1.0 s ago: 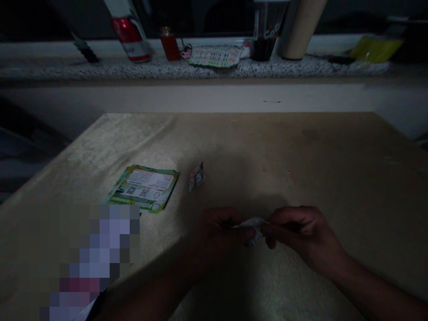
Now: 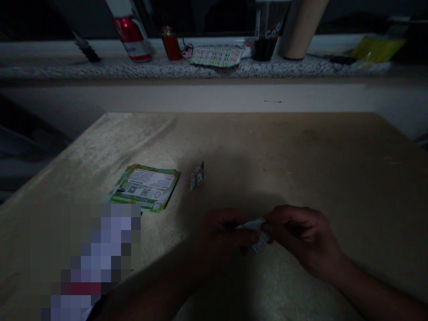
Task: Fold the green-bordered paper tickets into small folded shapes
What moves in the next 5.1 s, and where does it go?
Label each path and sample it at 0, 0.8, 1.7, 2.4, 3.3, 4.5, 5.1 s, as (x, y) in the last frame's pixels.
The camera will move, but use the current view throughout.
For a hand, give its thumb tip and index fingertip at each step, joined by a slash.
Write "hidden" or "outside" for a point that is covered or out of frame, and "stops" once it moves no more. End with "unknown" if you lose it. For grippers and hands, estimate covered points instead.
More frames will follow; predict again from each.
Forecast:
small folded paper ticket: (256, 233) (256, 238) (260, 245) (257, 234) (254, 228) (257, 228) (262, 228)
left hand: (258, 237)/(250, 238) (259, 231)/(251, 233) (262, 233)/(252, 232) (252, 229)/(250, 228) (250, 222)/(251, 225) (251, 223)/(253, 229) (255, 227)/(254, 232)

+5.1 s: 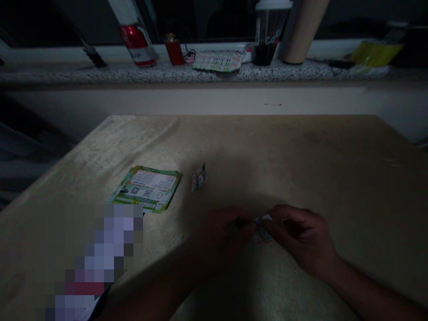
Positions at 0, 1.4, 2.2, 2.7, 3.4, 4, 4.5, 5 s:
small folded paper ticket: (262, 229) (259, 233) (261, 239) (260, 237) (262, 232) (262, 230) (259, 232) (259, 242)
left hand: (255, 228)/(254, 233) (252, 225)/(250, 229) (253, 225)/(253, 232) (254, 228)/(251, 237) (256, 224)/(254, 233) (254, 224)/(251, 230) (250, 228)/(246, 237) (251, 228)/(244, 237)
right hand: (264, 222)/(263, 229) (264, 225)/(263, 229) (263, 230)/(262, 236) (263, 231)/(263, 238) (264, 224)/(263, 230) (266, 222)/(265, 225) (261, 230)/(260, 235) (263, 231)/(257, 235)

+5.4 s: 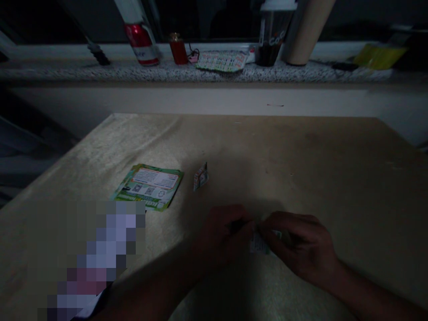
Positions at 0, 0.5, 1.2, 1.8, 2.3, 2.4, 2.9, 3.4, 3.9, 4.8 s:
small folded paper ticket: (260, 240) (263, 242) (262, 239) (263, 234) (262, 232) (263, 232) (263, 233) (262, 235) (262, 231) (258, 215)
left hand: (254, 226)/(246, 240) (257, 228)/(249, 241) (257, 224)/(250, 237) (257, 222)/(253, 236) (255, 222)/(251, 234) (255, 220)/(251, 232) (255, 222)/(248, 236) (252, 224)/(246, 237) (253, 222)/(248, 234) (252, 214)/(248, 216)
right hand: (263, 231)/(261, 237) (262, 229)/(262, 237) (263, 226)/(262, 234) (264, 225)/(263, 231) (262, 226)/(259, 233) (264, 224)/(261, 231) (261, 226)/(259, 232) (261, 227)/(260, 234) (261, 225)/(261, 231) (261, 222)/(262, 204)

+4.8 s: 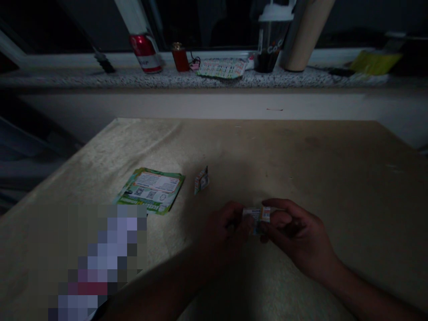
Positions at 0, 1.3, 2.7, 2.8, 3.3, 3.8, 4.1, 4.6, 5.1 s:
small folded paper ticket: (257, 218) (251, 220) stops
left hand: (251, 218)/(248, 220) (254, 224)/(254, 210) (247, 240)/(257, 219) (248, 241)/(256, 220) (244, 230)/(242, 228) (241, 221)/(240, 218) (238, 217)/(238, 218) (240, 212)/(237, 213) (241, 211)/(235, 213)
right hand: (261, 226)/(262, 208) (261, 230)/(263, 219) (262, 227)/(255, 223) (263, 228)/(255, 225) (263, 228)/(257, 225) (264, 219)/(262, 222) (264, 218)/(262, 222) (260, 213)/(264, 222) (260, 213)/(262, 222)

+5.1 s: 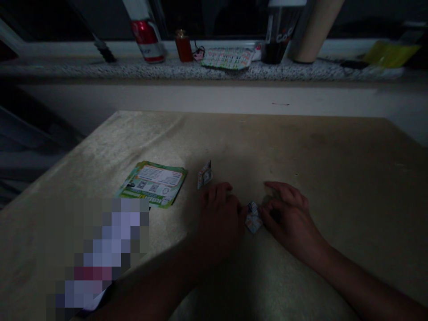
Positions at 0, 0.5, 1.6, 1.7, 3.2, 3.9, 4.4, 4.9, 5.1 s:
small folded paper ticket: (253, 218) (253, 218) (255, 218) (255, 218) (263, 217) (265, 221) (264, 218) stops
left hand: (244, 207)/(238, 208) (244, 211)/(254, 204) (244, 210)/(254, 203) (244, 210)/(254, 203) (262, 219)/(254, 211) (262, 220)/(247, 213) (264, 226)/(254, 209) (262, 226)/(247, 218) (261, 222)/(250, 212)
right hand: (263, 209)/(266, 218) (264, 209)/(266, 218) (267, 211)/(268, 216) (267, 211)/(267, 214) (267, 217)/(271, 210) (268, 217)/(277, 214) (267, 215)/(286, 216) (267, 218)/(296, 224) (269, 215)/(298, 222)

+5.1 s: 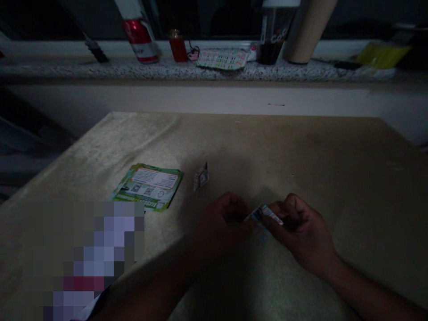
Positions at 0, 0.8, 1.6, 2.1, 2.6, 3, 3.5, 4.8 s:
left hand: (257, 224)/(246, 214) (256, 224)/(237, 215) (260, 225)/(240, 217) (261, 226)/(240, 217) (257, 226)/(234, 217) (257, 221)/(241, 214) (253, 215)/(234, 214) (250, 231)/(255, 223)
right hand: (265, 217)/(294, 224) (266, 219)/(295, 221) (263, 217)/(284, 223) (263, 220)/(290, 222) (263, 219)/(287, 221) (264, 219)/(287, 218) (269, 216)/(297, 221) (270, 221)/(282, 188)

